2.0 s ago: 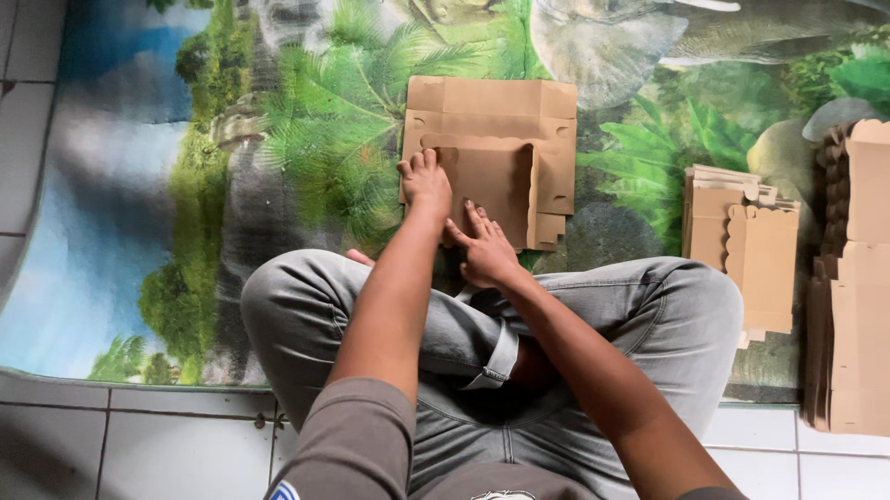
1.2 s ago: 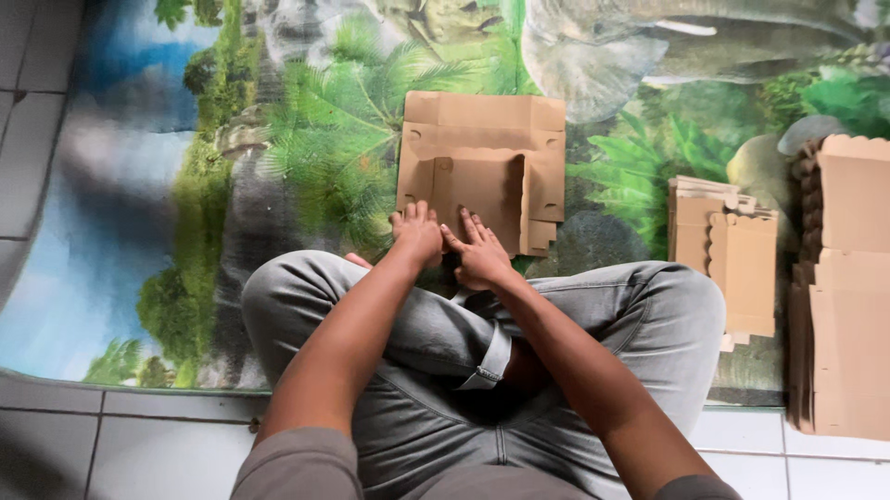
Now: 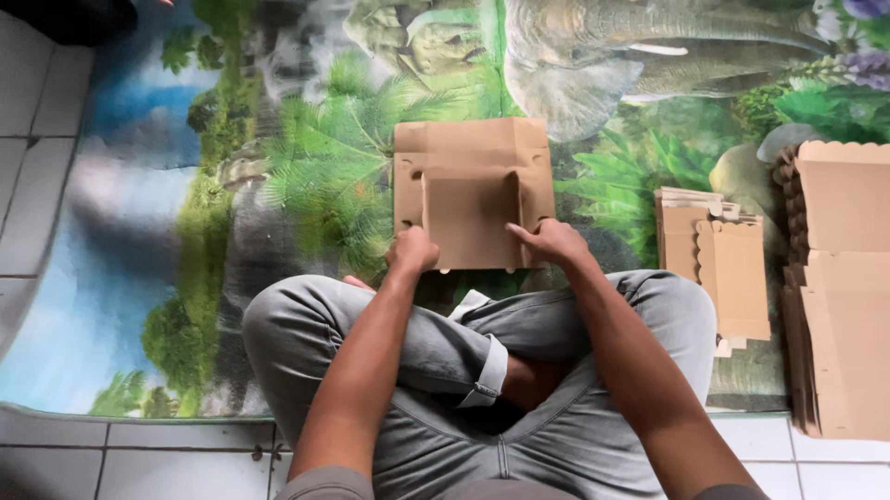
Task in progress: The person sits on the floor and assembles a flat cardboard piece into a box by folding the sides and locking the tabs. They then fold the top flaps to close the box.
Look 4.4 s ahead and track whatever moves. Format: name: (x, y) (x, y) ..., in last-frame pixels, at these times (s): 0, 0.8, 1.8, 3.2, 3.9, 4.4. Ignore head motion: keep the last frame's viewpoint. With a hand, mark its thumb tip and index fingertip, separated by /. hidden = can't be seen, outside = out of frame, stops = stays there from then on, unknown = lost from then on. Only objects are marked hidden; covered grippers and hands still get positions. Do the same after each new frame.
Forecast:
brown cardboard box blank with scalloped lid: (471, 194) (576, 158) (466, 169) (458, 151) stops
left hand: (428, 245)/(423, 242) (431, 135)/(450, 124) (446, 255)/(445, 201) (422, 245)/(419, 234) (432, 235)/(416, 214) (471, 243)/(445, 226)
right hand: (507, 230)/(530, 248) (576, 193)/(592, 186) (523, 209)/(547, 189) (520, 248)/(517, 232) (515, 236)/(531, 219) (510, 239)/(540, 216)

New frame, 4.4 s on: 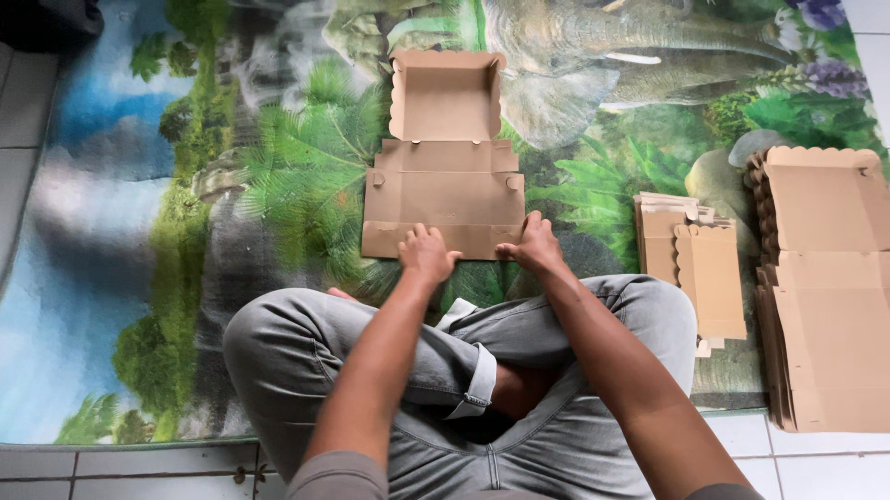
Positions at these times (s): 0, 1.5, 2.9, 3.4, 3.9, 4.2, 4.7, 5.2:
brown cardboard box blank with scalloped lid: (445, 164) (445, 163) (445, 161) (447, 160) (447, 165) (448, 167) (450, 182) (479, 170)
left hand: (458, 255)/(432, 238) (425, 258)/(394, 239) (447, 262)/(438, 253) (486, 271)/(489, 250) (397, 262)/(377, 251) (380, 250)/(362, 235) (323, 237)/(336, 225) (396, 219)/(386, 198)
right hand: (498, 250)/(526, 226) (499, 250)/(526, 225) (497, 250)/(526, 225) (498, 248)/(527, 223) (498, 249)/(524, 223) (497, 259)/(515, 236) (509, 275)/(499, 268) (573, 182)/(571, 178)

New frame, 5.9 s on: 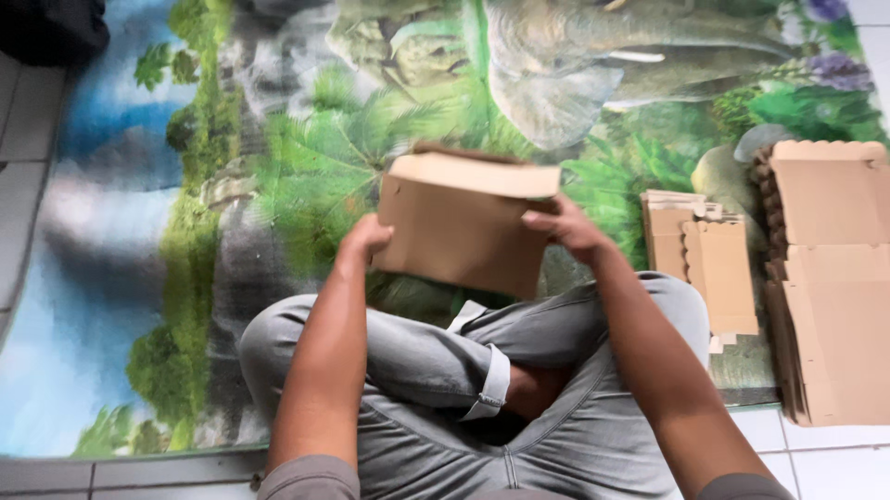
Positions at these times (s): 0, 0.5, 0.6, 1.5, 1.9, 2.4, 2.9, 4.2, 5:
brown cardboard box blank with scalloped lid: (466, 222) (460, 233) (457, 227) (457, 196) stops
left hand: (396, 226)/(391, 223) (429, 263)/(414, 224) (452, 276)/(427, 232) (499, 257)/(444, 217) (479, 263)/(435, 217) (440, 264)/(387, 213) (416, 258)/(384, 218) (480, 261)/(464, 238) (457, 308)/(446, 305)
right hand: (521, 216)/(529, 188) (510, 262)/(531, 269) (515, 257)/(529, 261) (511, 254)/(522, 250) (511, 257)/(522, 254) (513, 254)/(523, 253) (516, 254)/(525, 250) (517, 257)/(528, 253) (514, 244)/(533, 247)

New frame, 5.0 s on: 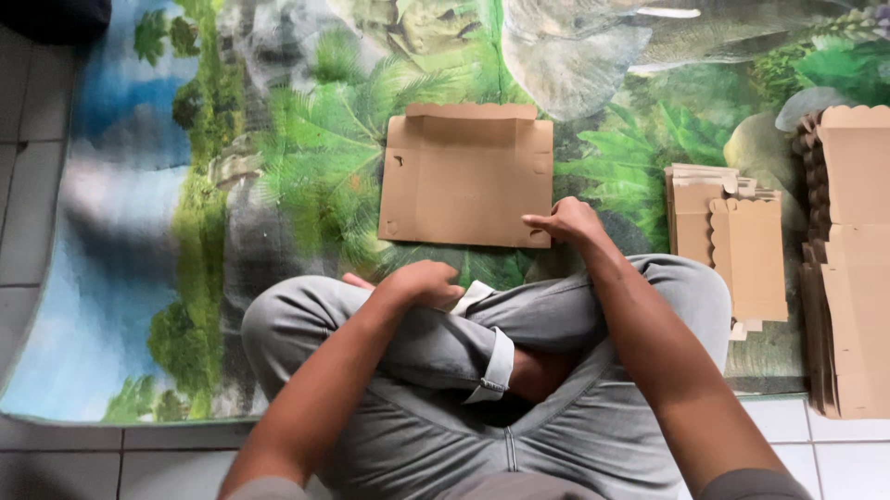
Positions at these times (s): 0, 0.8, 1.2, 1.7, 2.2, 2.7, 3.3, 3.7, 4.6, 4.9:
brown cardboard box blank with scalloped lid: (467, 178) (464, 164) (462, 148) (458, 157) (452, 155) (442, 157) stops
left hand: (466, 289)/(455, 285) (503, 250)/(487, 234) (504, 262)/(492, 243) (474, 239)/(468, 215) (484, 278)/(471, 241) (477, 263)/(466, 213) (481, 260)/(474, 233) (479, 270)/(474, 232) stops
right hand: (525, 223)/(545, 226) (549, 190)/(547, 174) (539, 202)/(531, 197) (537, 222)/(538, 223) (527, 214)/(534, 206) (507, 238)/(491, 212) (517, 242)/(488, 220) (519, 271)/(497, 238) (506, 197)/(499, 160) (504, 185)/(497, 150)

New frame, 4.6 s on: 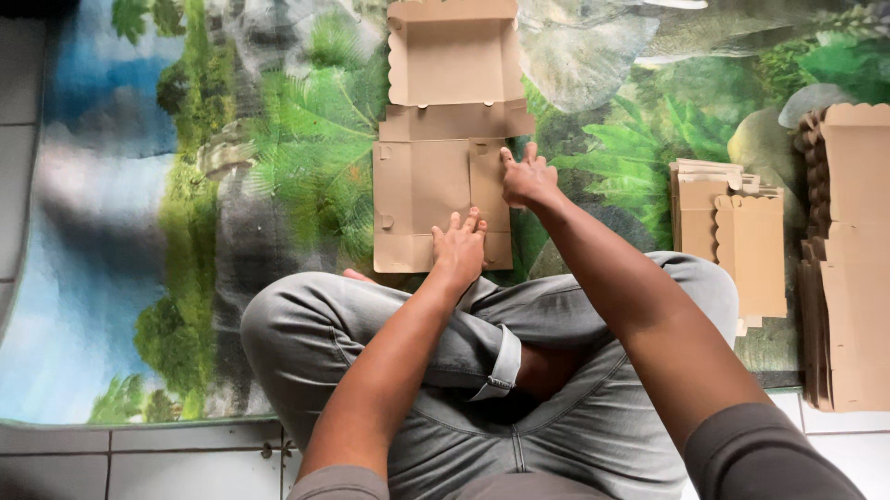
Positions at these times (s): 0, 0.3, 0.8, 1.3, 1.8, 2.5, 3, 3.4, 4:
right hand: (514, 188)/(506, 151) (512, 176)/(505, 140) (526, 222)/(504, 188) (537, 274)/(509, 248) (529, 276)/(505, 277) (520, 166)/(511, 129) (511, 144)/(509, 115) (511, 125)/(508, 101) (512, 157)/(507, 131)

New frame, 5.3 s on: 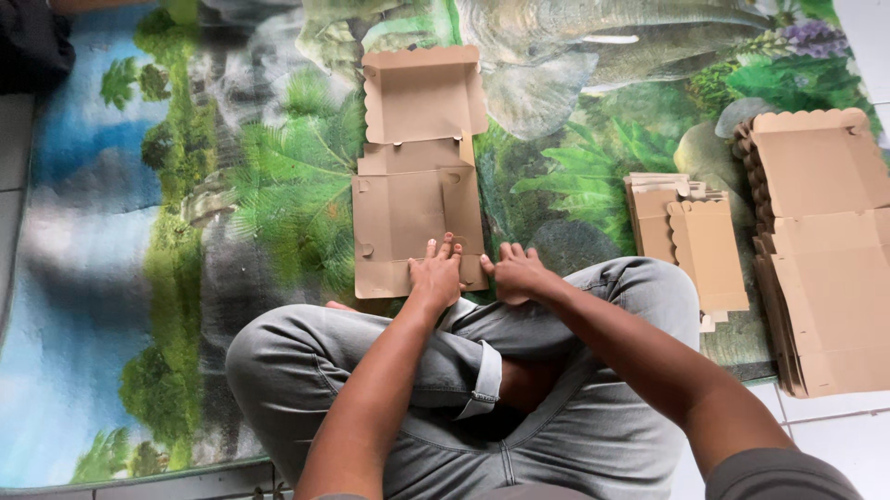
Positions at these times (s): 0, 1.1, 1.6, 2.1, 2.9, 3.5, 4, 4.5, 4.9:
brown cardboard box blank with scalloped lid: (420, 172) (421, 172) (419, 174) (420, 172) (430, 162) (439, 160) (438, 159) (440, 158) (442, 167)
left hand: (463, 288)/(459, 248) (464, 288)/(459, 249) (465, 289)/(459, 249) (468, 288)/(460, 249) (413, 255)/(380, 242) (434, 268)/(436, 254) (438, 299)/(424, 260) (423, 282)/(422, 249) (428, 291)/(421, 260)
right hand: (504, 286)/(483, 260) (506, 300)/(484, 279) (495, 295)/(482, 256) (481, 312)/(483, 297) (442, 312)/(431, 265) (441, 298)/(434, 244) (441, 316)/(435, 267) (442, 304)/(431, 249) (434, 297)/(429, 251)

